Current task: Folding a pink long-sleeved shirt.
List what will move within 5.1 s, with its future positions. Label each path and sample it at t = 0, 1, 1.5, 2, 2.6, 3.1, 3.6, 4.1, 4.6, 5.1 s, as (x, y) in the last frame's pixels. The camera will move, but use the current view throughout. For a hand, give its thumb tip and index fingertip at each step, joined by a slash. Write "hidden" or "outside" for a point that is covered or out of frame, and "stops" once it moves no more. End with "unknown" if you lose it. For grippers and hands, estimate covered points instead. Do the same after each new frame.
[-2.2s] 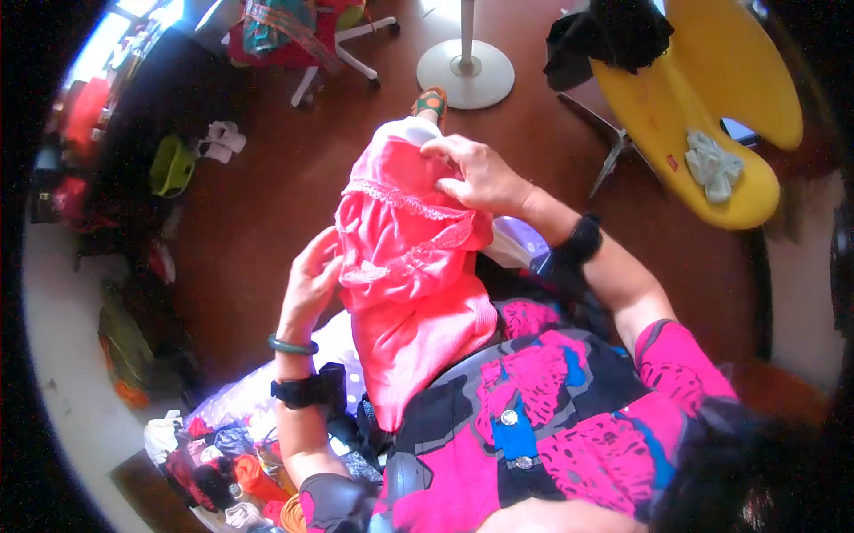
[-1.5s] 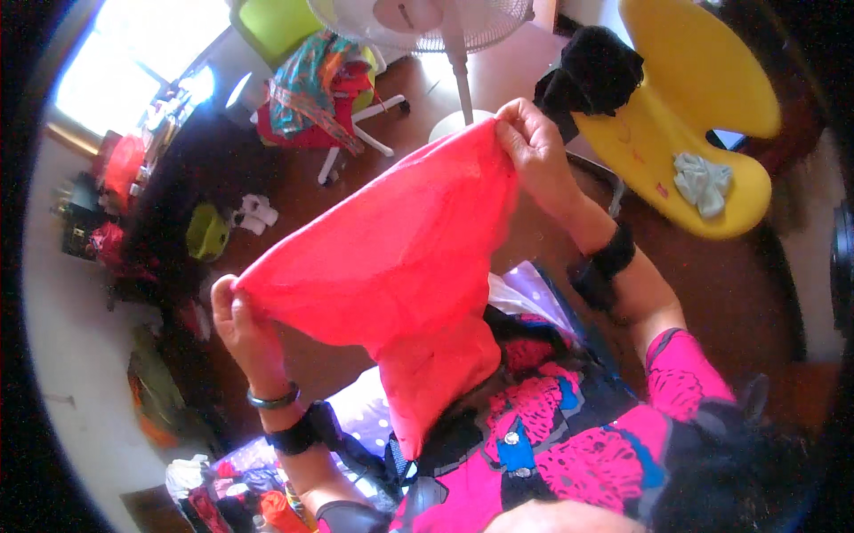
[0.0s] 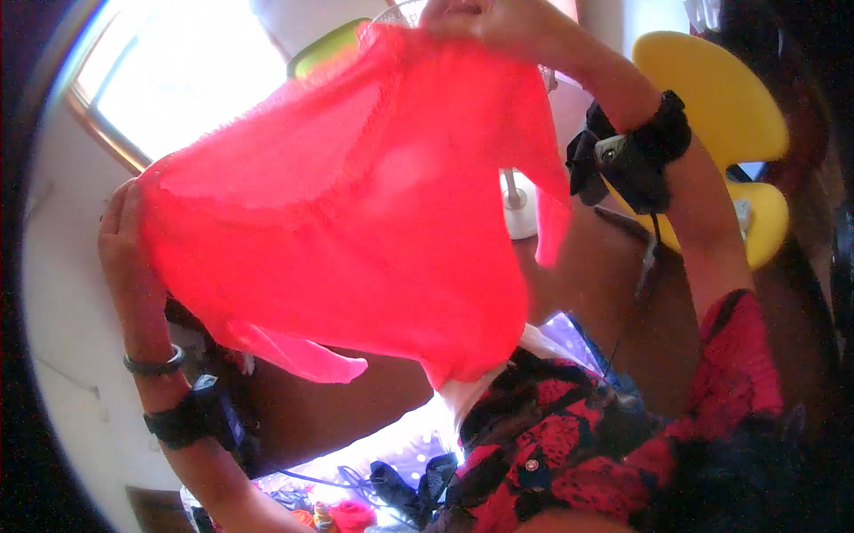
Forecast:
pink long-sleeved shirt: (380, 213) (376, 209) (456, 319) (474, 342) (483, 349) (482, 346) (466, 346) (474, 347) (478, 351) (484, 346)
left hand: (136, 185)/(146, 176) (132, 276)/(112, 227) (331, 274)/(337, 274) (373, 306)/(373, 301) (428, 337)/(437, 338) (434, 342)/(435, 336) (381, 337)/(378, 326) (413, 341)/(410, 332) (455, 348)/(446, 333) (435, 322)/(429, 307)
right hand: (418, 14)/(423, 10) outside (480, 204)/(481, 202) (489, 245)/(491, 243) (501, 293)/(500, 291) (508, 270)/(509, 269) (489, 298)/(494, 293) (487, 305)/(489, 297) (480, 324)/(473, 314) (489, 271)/(485, 264)

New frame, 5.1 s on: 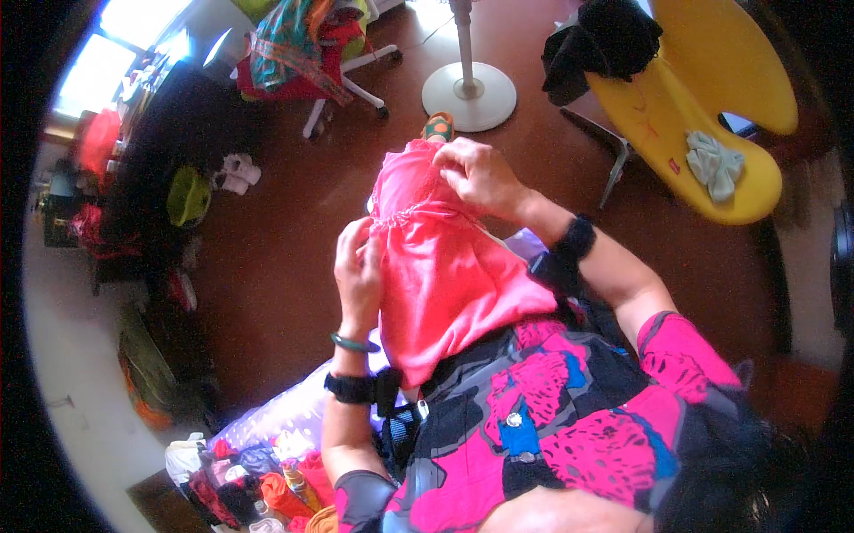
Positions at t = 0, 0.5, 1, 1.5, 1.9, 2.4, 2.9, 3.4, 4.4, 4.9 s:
pink long-sleeved shirt: (440, 266) (436, 258) (435, 254) (416, 235) (364, 198) (341, 59) (251, 93) (260, 68) (186, 113) (225, 129)
left hand: (377, 239)/(369, 220) (392, 220)/(382, 209) (378, 223)/(375, 217) (263, 271)/(258, 224) (152, 269)/(138, 220) unknown
right hand: (445, 173)/(440, 164) (442, 160)/(433, 149) (446, 150)/(432, 141) (461, 122)/(442, 108) outside unknown

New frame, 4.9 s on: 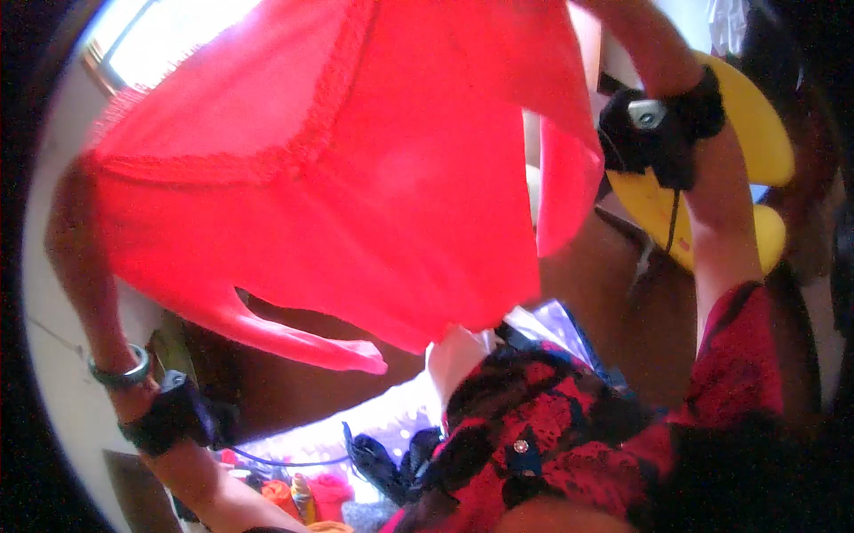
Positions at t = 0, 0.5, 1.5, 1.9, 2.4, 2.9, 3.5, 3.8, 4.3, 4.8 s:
pink long-sleeved shirt: (367, 173) (394, 256) (462, 296) (461, 294) (462, 292) (469, 326) (463, 310) (475, 313) (474, 321) (467, 315)
right hand: outside (449, 7)/(459, 14) (478, 190)/(483, 199) (479, 183)/(481, 197) (490, 194)/(486, 203) (480, 241)/(476, 243) (498, 237)/(487, 244) (509, 260)/(495, 268) (492, 303)/(490, 296) (475, 343)/(472, 329)

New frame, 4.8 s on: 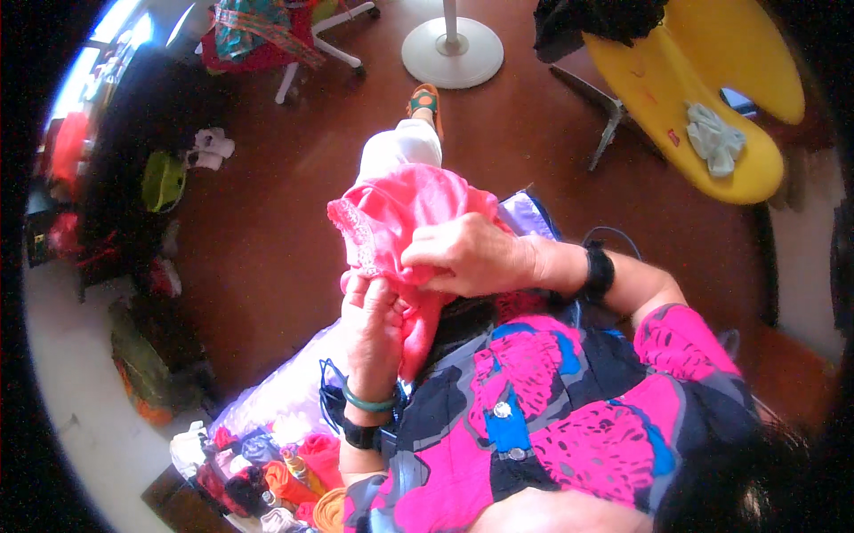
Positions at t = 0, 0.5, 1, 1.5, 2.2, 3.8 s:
pink long-sleeved shirt: (400, 240) (379, 248) (211, 265) (250, 112) (294, 95) (245, 59)
left hand: (377, 279)/(378, 258) (295, 264)/(289, 237) unknown
right hand: (418, 279)/(410, 261) (435, 260)/(425, 246) (441, 204)/(425, 182) (362, 155)/(313, 160) (251, 68)/outside unknown

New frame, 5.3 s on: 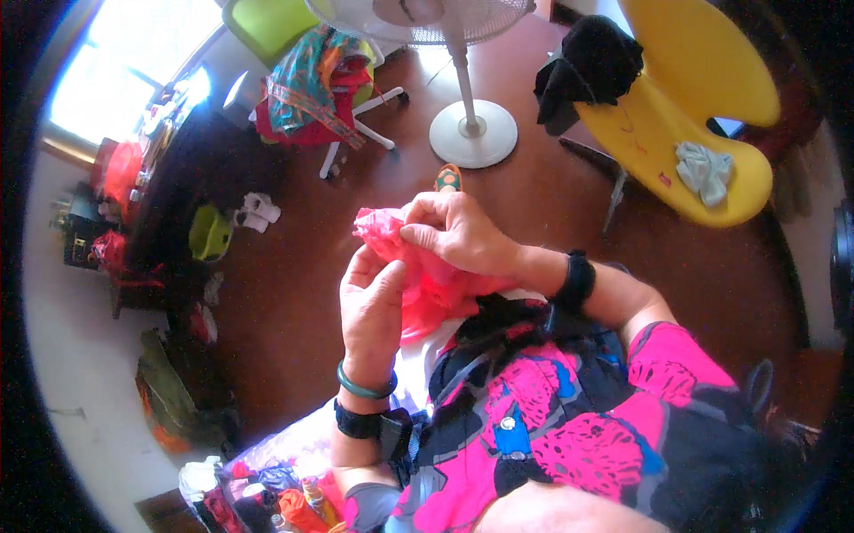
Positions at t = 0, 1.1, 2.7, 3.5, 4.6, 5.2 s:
pink long-sleeved shirt: (424, 280) (382, 247) (226, 189) (171, 228) (305, 271) (438, 272)
left hand: (399, 263)/(390, 234) (283, 251)/(277, 203) (58, 171)/(60, 143) unknown
right hand: (406, 234)/(402, 233) (389, 216)/(362, 206) (285, 143)/(279, 122) (322, 273)/(313, 257) (515, 115)/(512, 104) (512, 103)/(513, 113)

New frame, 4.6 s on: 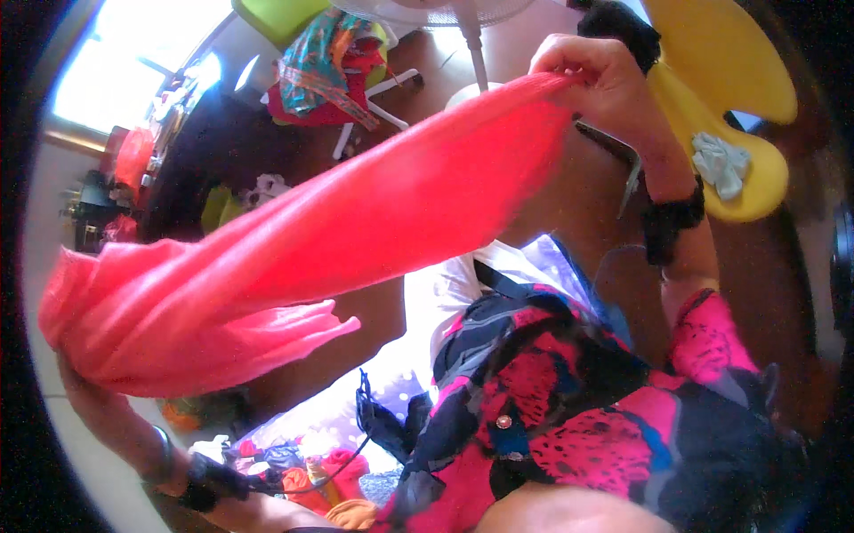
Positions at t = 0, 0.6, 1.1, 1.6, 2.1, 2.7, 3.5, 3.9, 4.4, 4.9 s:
pink long-sleeved shirt: (314, 247) (452, 250) (422, 269) (419, 264) (425, 293) (410, 295) (316, 220) (225, 192) (263, 199) (306, 222)
left hand: (75, 350)/(66, 322) (292, 331)/(286, 310) (339, 189)/(339, 168) (345, 246)/(341, 215) (376, 267)/(357, 223) (352, 286)/(332, 266) (144, 256)/(141, 242) (72, 254)/(69, 236) (113, 256)/(115, 244) (188, 239)/(190, 232)
right hand: (535, 92)/(532, 81) (533, 78)/(533, 89) (337, 192)/(336, 165) (400, 214)/(401, 213) (420, 264)/(410, 240) (418, 236)/(417, 229) (364, 106)/(368, 99) (271, 37)/(270, 36) (273, 76)/(250, 61) (295, 102)/(297, 112)

